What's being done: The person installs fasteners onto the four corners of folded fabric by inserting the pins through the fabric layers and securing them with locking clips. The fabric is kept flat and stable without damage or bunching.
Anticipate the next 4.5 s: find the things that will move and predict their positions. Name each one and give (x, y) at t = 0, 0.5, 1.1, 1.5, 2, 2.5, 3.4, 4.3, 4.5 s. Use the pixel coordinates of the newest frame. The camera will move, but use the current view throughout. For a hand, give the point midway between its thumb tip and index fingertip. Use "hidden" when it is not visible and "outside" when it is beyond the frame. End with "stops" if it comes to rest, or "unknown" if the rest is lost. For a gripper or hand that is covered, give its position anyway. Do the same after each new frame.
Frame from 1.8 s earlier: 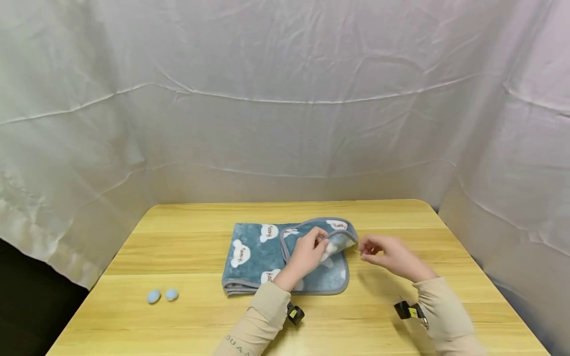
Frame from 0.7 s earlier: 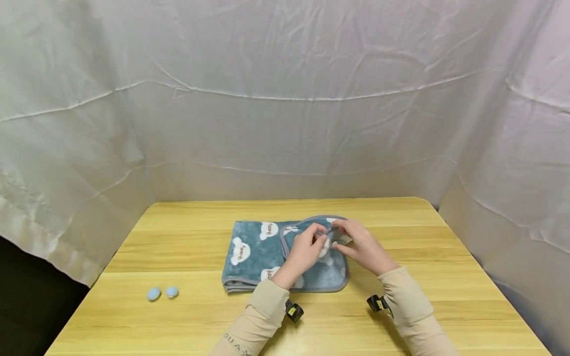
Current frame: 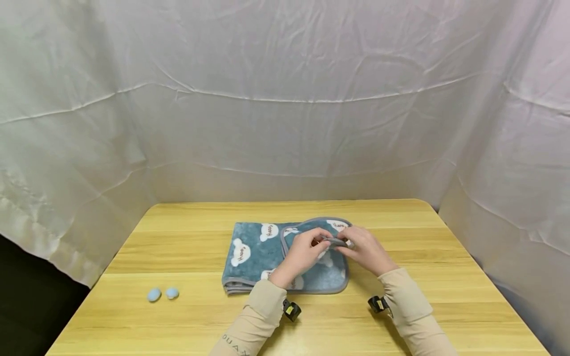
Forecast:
round light blue fastener cap: (173, 294) (173, 294) (173, 294) (173, 294) (173, 292) (173, 290) (199, 268) (286, 229) (298, 225)
left hand: (333, 241) (330, 253) (310, 257) (261, 264) (200, 278) (180, 288) (204, 268) (292, 226) (304, 223)

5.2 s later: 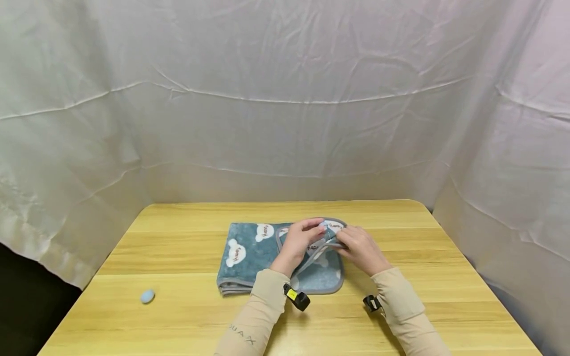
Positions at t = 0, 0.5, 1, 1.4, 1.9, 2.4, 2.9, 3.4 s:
round light blue fastener cap: (323, 225) (327, 227) (329, 230) (330, 233) (330, 234) (331, 235) hidden hidden
left hand: (325, 223) (328, 224) (329, 227) (332, 231) (332, 232) (331, 243) (304, 226) (285, 230)
right hand: (337, 246) (338, 246) (338, 246) (338, 245) (339, 245) (339, 245) (366, 236) (396, 272)

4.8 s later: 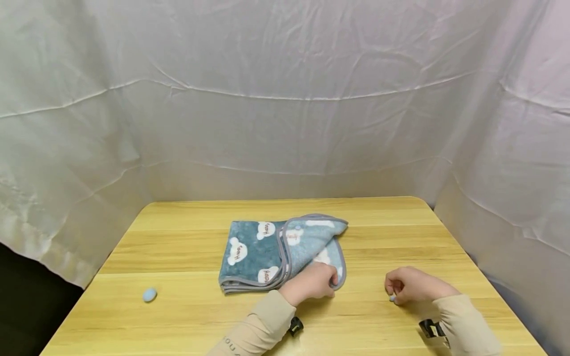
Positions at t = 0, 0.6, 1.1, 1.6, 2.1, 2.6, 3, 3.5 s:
small fastener pin: (393, 298) hidden hidden (338, 257) (320, 251) (318, 249) hidden hidden
left hand: (335, 290) (333, 283) (330, 261) (317, 239) (313, 237) (314, 239) (319, 248) (317, 254)
right hand: (393, 299) (390, 296) (378, 282) (337, 259) (319, 253) stops

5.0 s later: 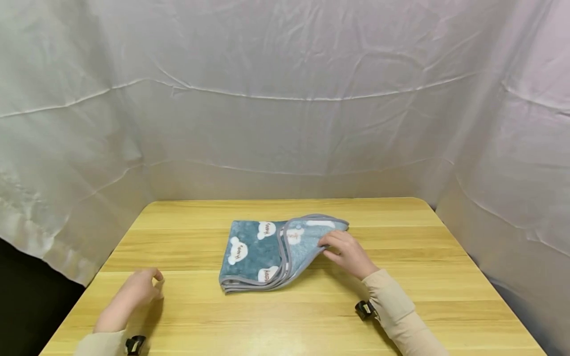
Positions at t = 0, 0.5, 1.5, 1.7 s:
round light blue fastener cap: hidden hidden (231, 239) (248, 232)
left hand: (164, 287) (166, 286) (235, 237) (254, 229)

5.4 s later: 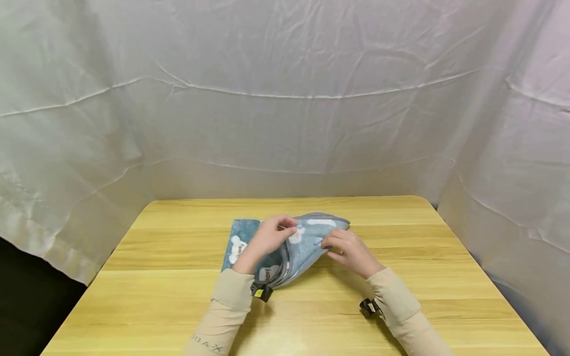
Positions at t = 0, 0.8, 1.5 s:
round light blue fastener cap: (319, 241) (331, 275) (330, 274)
left hand: (299, 227) (233, 238) (235, 247)
right hand: (325, 251) (337, 281) (318, 222)

